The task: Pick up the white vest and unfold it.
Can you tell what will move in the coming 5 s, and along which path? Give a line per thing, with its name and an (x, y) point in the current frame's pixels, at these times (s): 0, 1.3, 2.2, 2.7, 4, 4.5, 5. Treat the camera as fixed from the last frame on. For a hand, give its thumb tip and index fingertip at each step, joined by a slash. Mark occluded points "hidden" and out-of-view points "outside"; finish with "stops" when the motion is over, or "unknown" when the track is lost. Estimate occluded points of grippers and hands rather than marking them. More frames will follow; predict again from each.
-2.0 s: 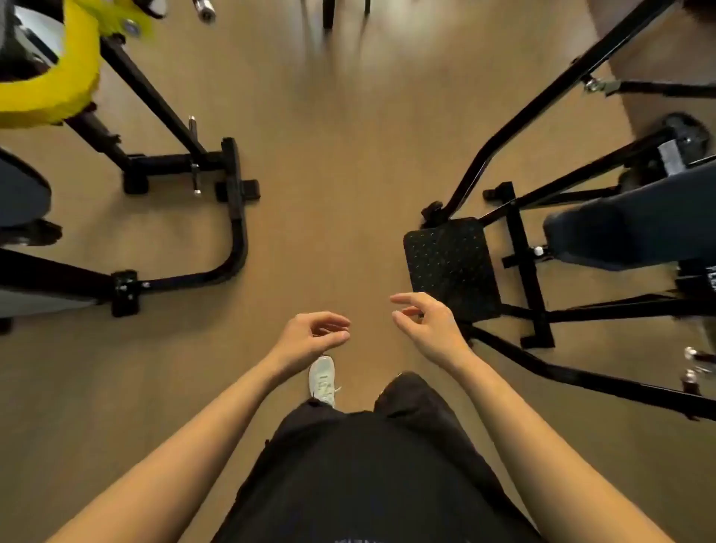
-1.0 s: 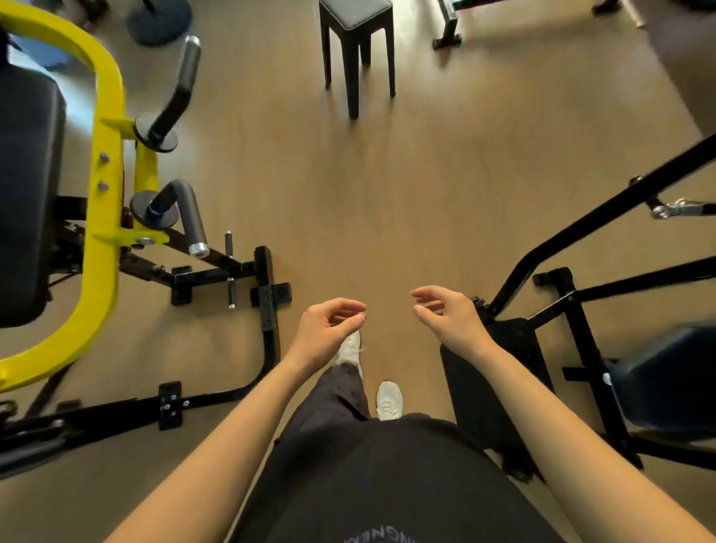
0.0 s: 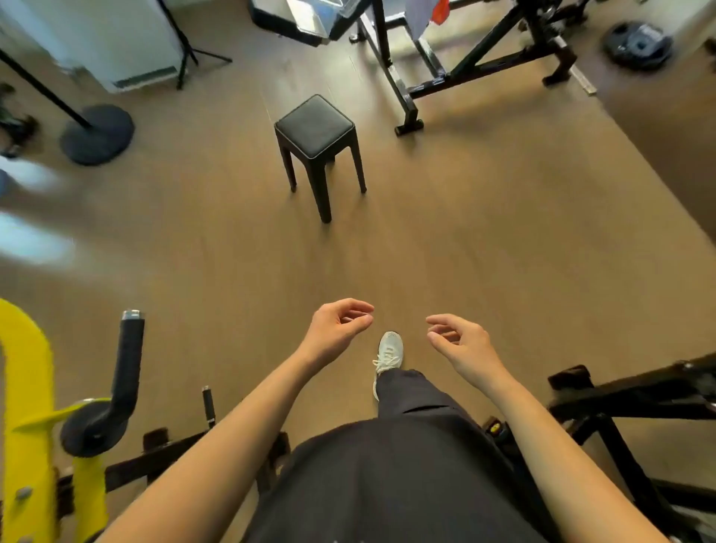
white vest: (420, 16) (420, 16) outside outside outside outside outside
left hand: (370, 320)/(372, 315) (391, 16)/(393, 21) outside outside outside outside outside
right hand: (430, 336)/(424, 326) (424, 24)/(420, 27) outside outside outside outside outside

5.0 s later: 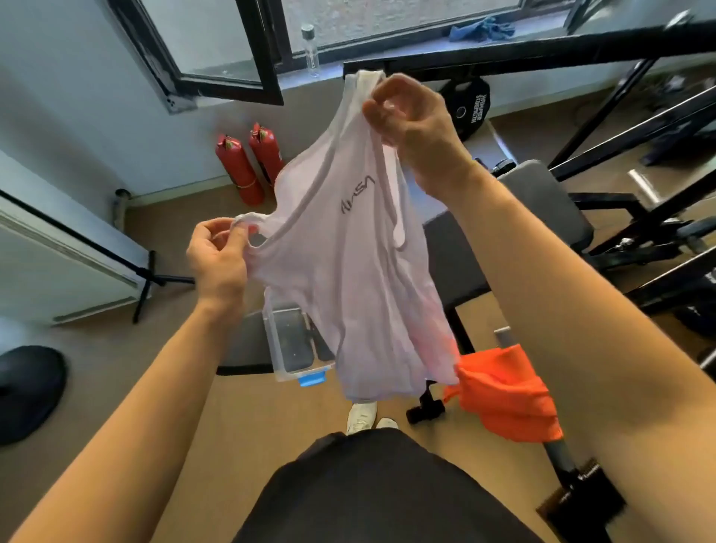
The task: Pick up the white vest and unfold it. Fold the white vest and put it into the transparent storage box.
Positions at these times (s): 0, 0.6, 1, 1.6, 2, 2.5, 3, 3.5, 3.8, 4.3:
white vest: (352, 263) (364, 266) (370, 267) (283, 251) (122, 314) (291, 475) (376, 474) (333, 460) (316, 487) (298, 507)
left hand: (242, 216)/(236, 218) (267, 184)/(264, 169) (236, 163)/(231, 155) (166, 109)/(167, 129) (179, 163)/(181, 150) (351, 334)/(342, 336) (383, 435)/(384, 434) (327, 423)/(333, 422) (328, 461)/(330, 444) (293, 438)/(294, 440)
right hand: (362, 117)/(376, 121) (445, 188)/(444, 166) (473, 154)/(476, 153) (384, 132)/(406, 130) (313, 197)/(334, 190) (414, 369)/(420, 378) (382, 445)/(389, 440) (364, 442)/(362, 436) (344, 457)/(344, 453) (350, 444)/(351, 443)

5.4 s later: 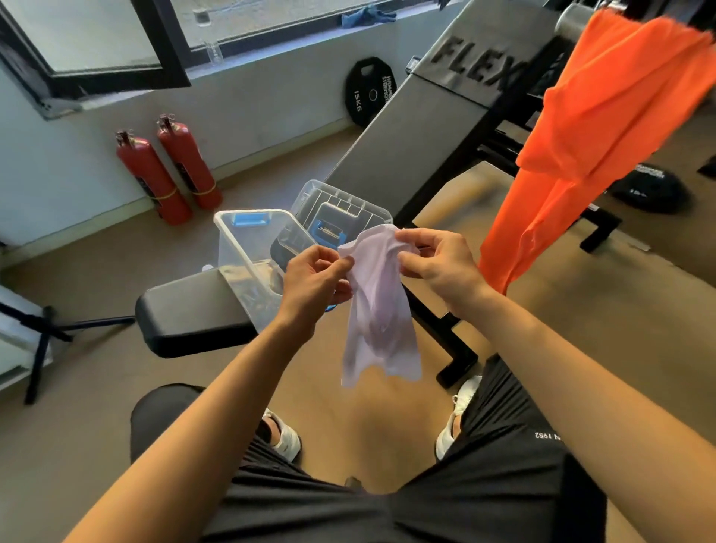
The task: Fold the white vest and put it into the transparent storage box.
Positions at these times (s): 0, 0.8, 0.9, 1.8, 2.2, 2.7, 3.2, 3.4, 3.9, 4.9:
white vest: (378, 308) (392, 307) (399, 299) (360, 381) (371, 370) (383, 362) (383, 355) (375, 358) (373, 386) (426, 347)
left hand: (350, 255)/(344, 264) (374, 319)/(360, 295) (395, 337)/(380, 306) (370, 336)/(366, 328) (356, 333)/(358, 327) (352, 333)/(331, 315) (355, 335)/(352, 327) (360, 330)/(361, 329) (375, 350)/(365, 328) (363, 382)/(362, 374)
right hand: (399, 256)/(396, 235) (409, 224)/(411, 215) (419, 212)/(422, 203) (430, 304)/(434, 289) (390, 376)/(396, 337) (382, 316)/(378, 314) (386, 316)/(385, 306) (402, 321)/(402, 309) (372, 339)/(370, 322) (494, 287)/(496, 283)

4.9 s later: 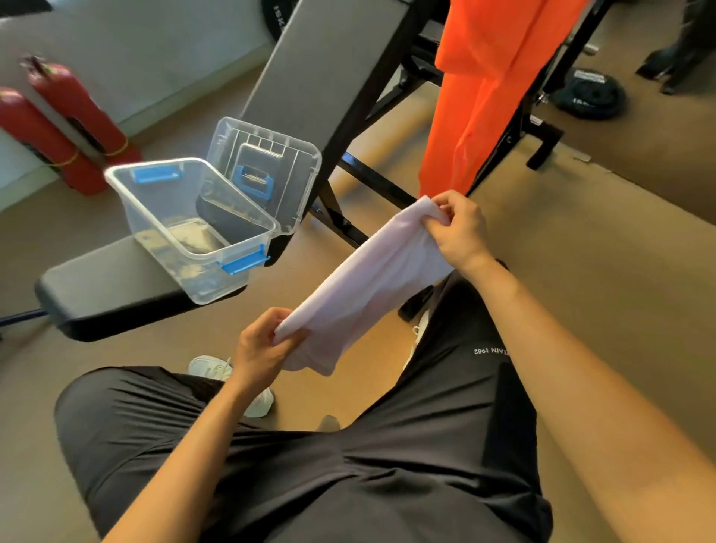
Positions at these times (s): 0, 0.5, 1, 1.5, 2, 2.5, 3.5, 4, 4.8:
white vest: (364, 286) (317, 320) (287, 314) (315, 322) (315, 328) (281, 329) (304, 311) (317, 320) (313, 314)
left hand: (305, 331)/(302, 323) (244, 311)/(242, 308) (286, 291)/(281, 291) (289, 316)/(282, 297) (294, 318)/(291, 316) (281, 281)/(269, 279) (323, 344)/(329, 329) (309, 338)/(295, 321) (300, 335)/(293, 327)
right hand: (426, 213)/(429, 208) (391, 277)/(384, 250) (294, 318)/(294, 282) (329, 308)/(323, 282) (341, 301)/(330, 274) (320, 328)/(292, 306) (325, 304)/(330, 278) (345, 298)/(337, 269) (334, 307)/(332, 283)

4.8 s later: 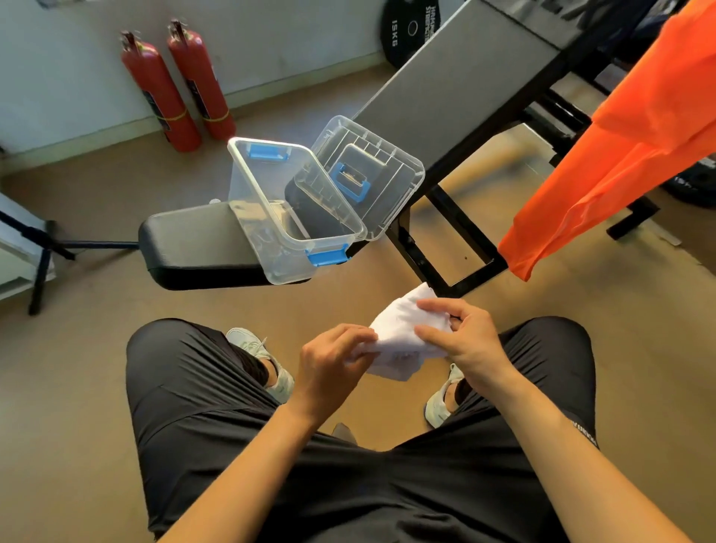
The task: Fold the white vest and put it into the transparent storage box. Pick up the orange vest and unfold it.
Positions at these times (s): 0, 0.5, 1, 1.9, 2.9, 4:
white vest: (405, 331) (386, 224) (296, 173) (253, 186) (273, 201) (273, 201)
orange vest: (632, 140) (632, 140) (632, 140) (632, 140) (632, 140) (682, 106)
left hand: (377, 347)/(370, 336) (296, 243)/(290, 240) (270, 210)/(259, 187) (220, 227)/(210, 200) (296, 215)/(278, 189) (621, 201)/(611, 192)
right hand: (415, 328)/(419, 303) (399, 211)/(395, 193) (291, 149)/(288, 136) (244, 214)/(234, 200) (367, 212)/(362, 205) (622, 208)/(617, 208)

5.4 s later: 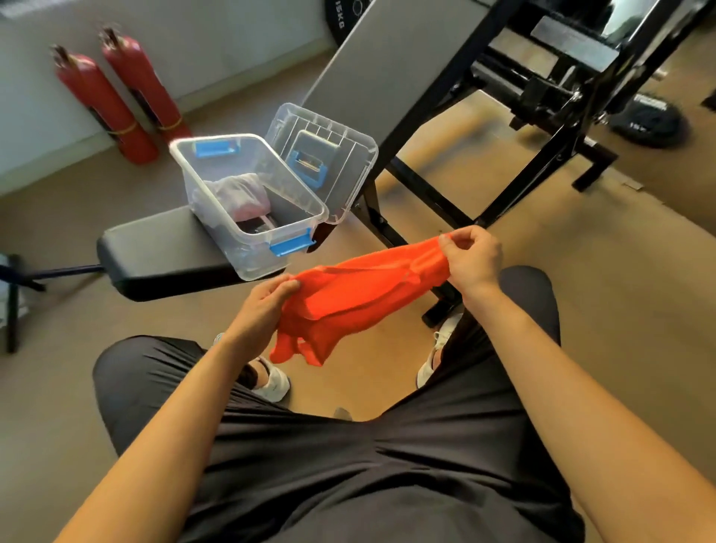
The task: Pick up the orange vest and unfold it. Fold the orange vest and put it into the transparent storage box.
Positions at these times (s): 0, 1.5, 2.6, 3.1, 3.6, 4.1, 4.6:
orange vest: (360, 293) (384, 269) (385, 305) (362, 285) (350, 279) (359, 267) (382, 266)
left hand: (299, 284)/(309, 290) (365, 315)/(373, 281) (301, 291)/(300, 280) (266, 238)/(270, 242) (234, 207)/(251, 203) (249, 188)/(253, 192) (340, 208)/(341, 213)
right hand: (443, 234)/(448, 234) (397, 204)/(391, 187) (459, 241)/(457, 219) (459, 195)/(448, 192) (456, 183)/(444, 187) (469, 170)/(467, 171) (418, 198)/(418, 197)

